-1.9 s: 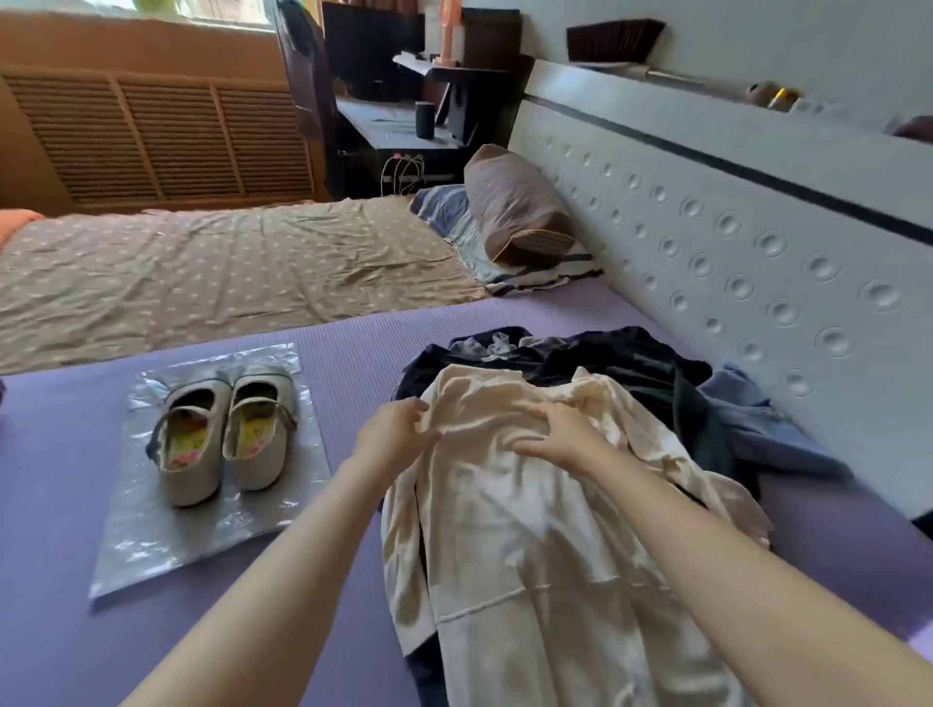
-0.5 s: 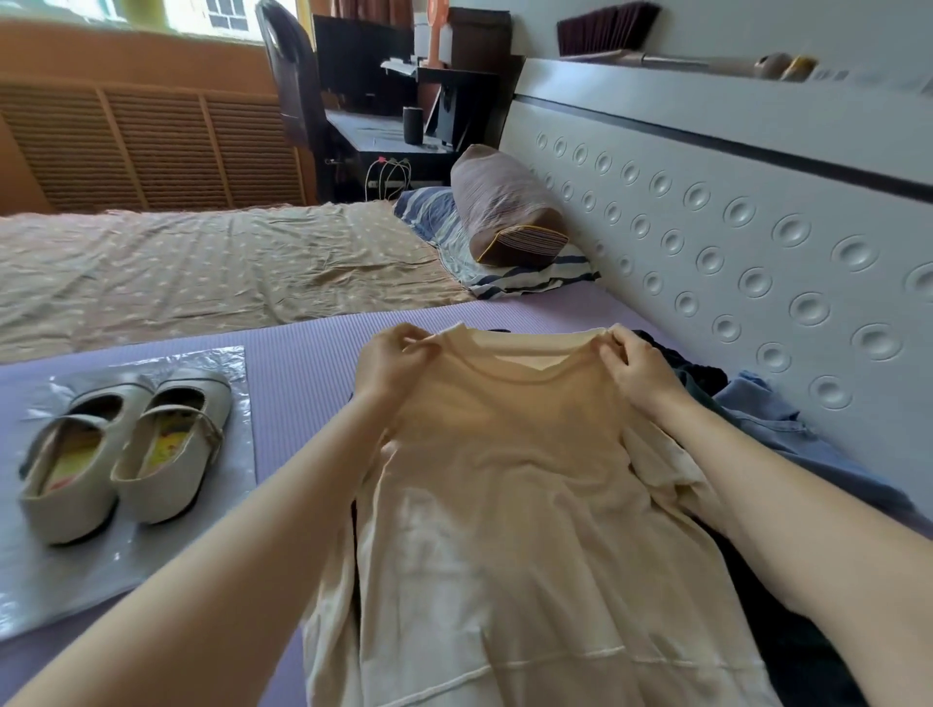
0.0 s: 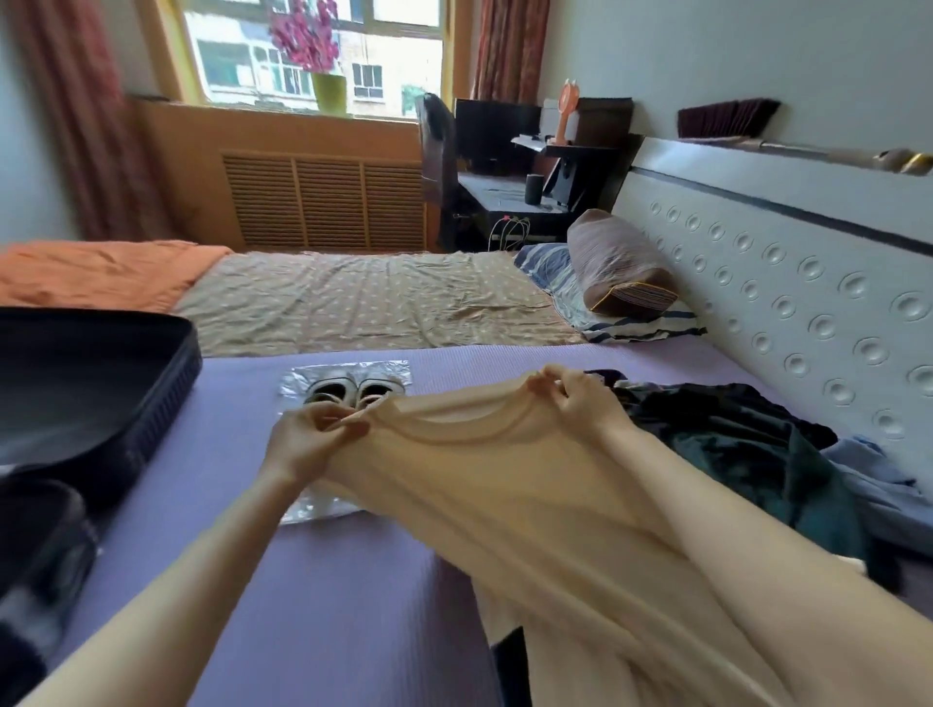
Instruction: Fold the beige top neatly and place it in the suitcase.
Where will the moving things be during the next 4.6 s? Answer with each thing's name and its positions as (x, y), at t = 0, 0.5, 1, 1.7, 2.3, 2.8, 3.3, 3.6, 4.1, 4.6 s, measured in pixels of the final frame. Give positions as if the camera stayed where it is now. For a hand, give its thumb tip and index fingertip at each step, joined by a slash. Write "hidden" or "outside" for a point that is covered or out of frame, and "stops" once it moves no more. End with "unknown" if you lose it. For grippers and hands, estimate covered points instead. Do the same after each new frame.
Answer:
beige long-sleeved top: (542, 525) (367, 576) (392, 589) (448, 636) (441, 596) (408, 618) (415, 639) (415, 646) outside (398, 700)
left hand: (374, 426)/(364, 418) (176, 480)/(167, 483) (260, 496)/(242, 480) outside outside/(301, 675) outside outside outside outside outside
right hand: (537, 377)/(538, 395) (367, 397)/(381, 406) (392, 436)/(413, 429) outside (435, 612)/(440, 617) (425, 621)/(430, 629) outside/(434, 653) outside outside outside

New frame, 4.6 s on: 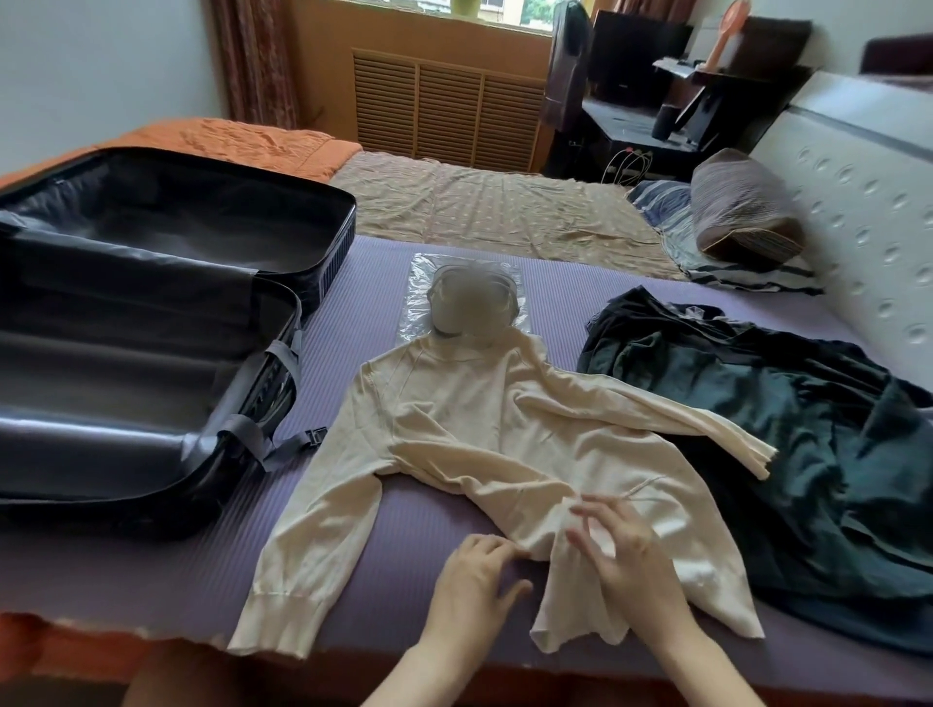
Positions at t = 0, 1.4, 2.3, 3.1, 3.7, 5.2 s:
beige long-sleeved top: (525, 459) (498, 498) (468, 473) (469, 474) (450, 465) (469, 475)
left hand: (535, 584)/(534, 548) (331, 590)/(340, 562) (360, 450)/(366, 407) (383, 468)/(383, 450) (368, 440)/(334, 424) (310, 501)/(312, 480)
right hand: (567, 525)/(570, 510) (387, 648)/(390, 639) (447, 453)/(463, 421) (384, 381)/(376, 362) (346, 324)/(345, 325) (339, 547)/(338, 549)

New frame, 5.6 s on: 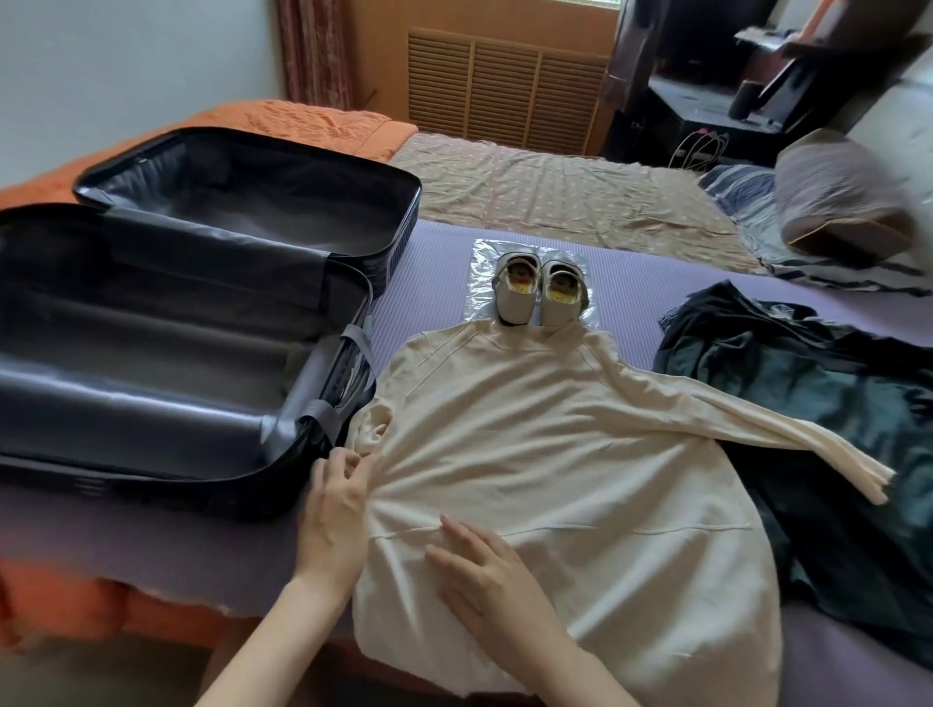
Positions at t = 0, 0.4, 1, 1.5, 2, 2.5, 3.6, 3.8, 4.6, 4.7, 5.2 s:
beige long-sleeved top: (554, 474) (547, 480) (553, 491) (557, 500) (561, 503) (558, 507) (544, 489) (542, 479) (539, 469) (541, 469) (532, 449)
left hand: (355, 500)/(378, 457) (487, 556)/(474, 524) (521, 574)/(500, 524) (481, 555)/(469, 518) (382, 565)/(371, 534) (359, 554)/(355, 559) (554, 418)/(548, 387) (571, 398)/(565, 364) (521, 341)/(513, 325) (492, 335)/(483, 318) (463, 289)/(457, 291)
right hand: (444, 591)/(428, 556) (657, 568)/(660, 535) (810, 635)/(810, 621) (780, 634)/(802, 605) (560, 591)/(561, 543) (440, 603)/(440, 549) (652, 382)/(656, 365) (636, 362)/(646, 342) (641, 342)/(644, 331) (617, 343)/(623, 332) (608, 322)/(613, 323)

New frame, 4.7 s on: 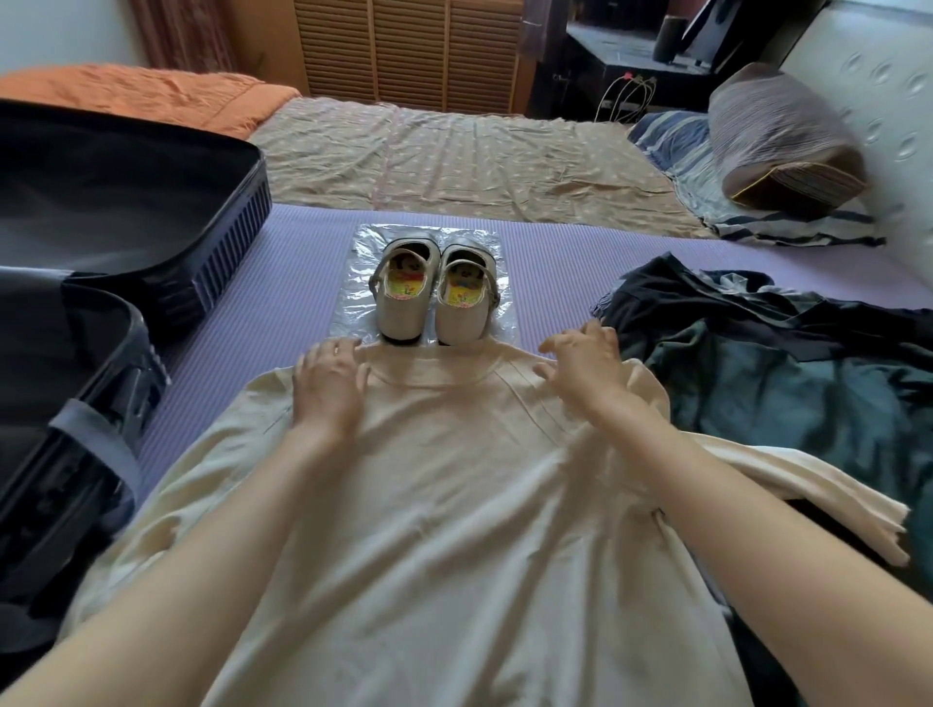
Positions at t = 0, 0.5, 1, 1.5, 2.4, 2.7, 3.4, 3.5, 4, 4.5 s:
beige long-sleeved top: (445, 547) (431, 517) (420, 535) (400, 589) (389, 663) outside (426, 605) (426, 595) (422, 572) (409, 546)
left hand: (364, 362)/(352, 338) (311, 303)/(307, 306) (314, 342)/(308, 320) (194, 631)/(222, 576) outside outside (270, 515)/(281, 463) (273, 484)/(280, 438) (295, 400)/(291, 410) (276, 363)/(263, 354)
right hand: (533, 354)/(542, 337) (521, 326)/(528, 325) (501, 376)/(511, 347) (343, 589)/(337, 560) outside outside (501, 452)/(484, 457) (512, 458)/(515, 450) (491, 428)/(488, 441) (450, 401)/(465, 380)

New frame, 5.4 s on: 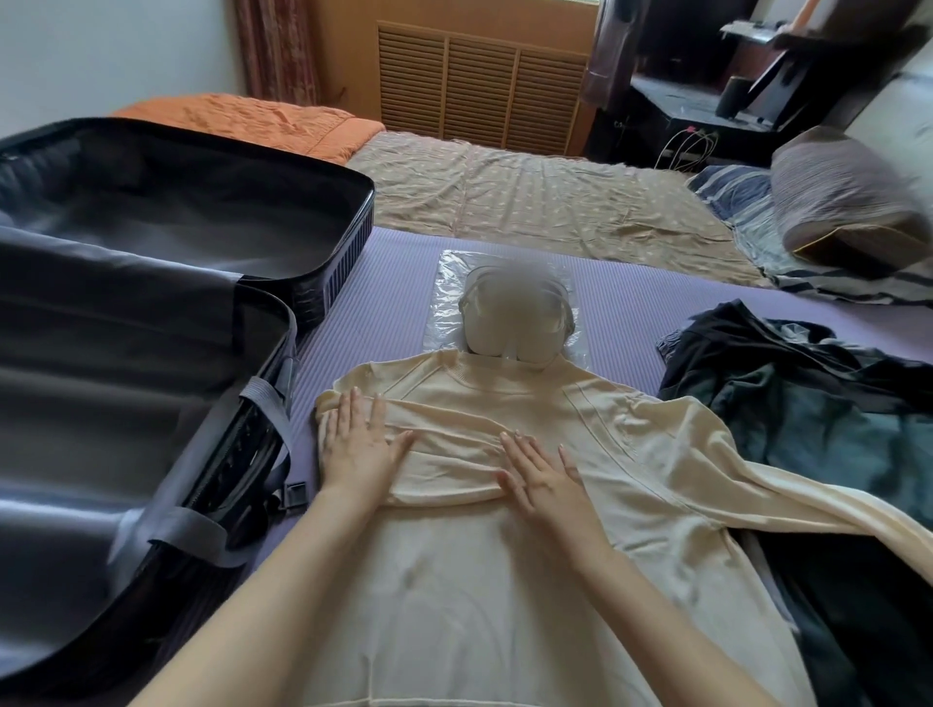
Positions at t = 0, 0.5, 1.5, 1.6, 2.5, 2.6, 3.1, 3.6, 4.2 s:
beige long-sleeved top: (503, 547) (499, 545) (510, 537) (505, 536) (529, 569) (523, 568) (504, 542) (508, 543) (500, 550)
left hand: (411, 421)/(376, 382) (432, 421)/(386, 391) (626, 482)/(611, 450) (653, 488)/(637, 461) (569, 503)/(566, 504) (521, 461)/(530, 474) (459, 407)/(453, 404) (519, 490)/(511, 427) (460, 485)/(441, 440)
right hand: (508, 479)/(503, 425) (489, 470)/(503, 426) (884, 574)/(905, 539) (919, 578)/(923, 556) (659, 524)/(630, 500) (652, 498)/(629, 471) (613, 499)/(611, 441) (591, 478)/(604, 428) (553, 463)/(572, 417)

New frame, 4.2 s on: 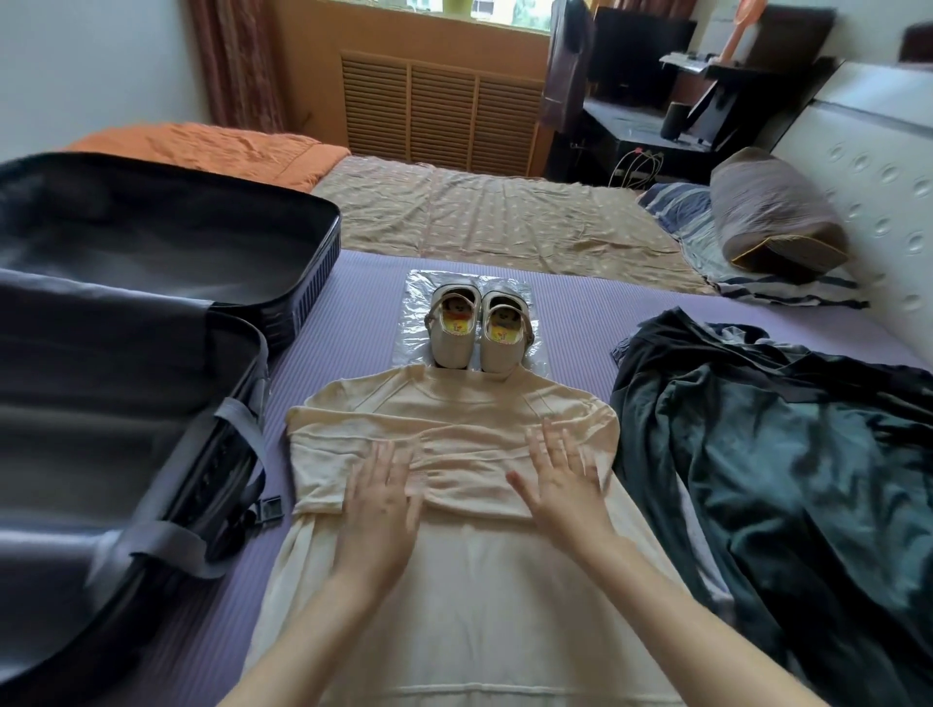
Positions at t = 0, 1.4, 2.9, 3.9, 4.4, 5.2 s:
beige long-sleeved top: (466, 547) (491, 573) (533, 559) (538, 635) (540, 653) (545, 647)
left hand: (426, 488)/(409, 448) (358, 575)/(357, 574) (477, 549)/(469, 526) outside outside outside
right hand: (510, 462)/(530, 420) (377, 434)/(374, 453) (475, 414)/(489, 398) (457, 691)/(486, 625) outside outside

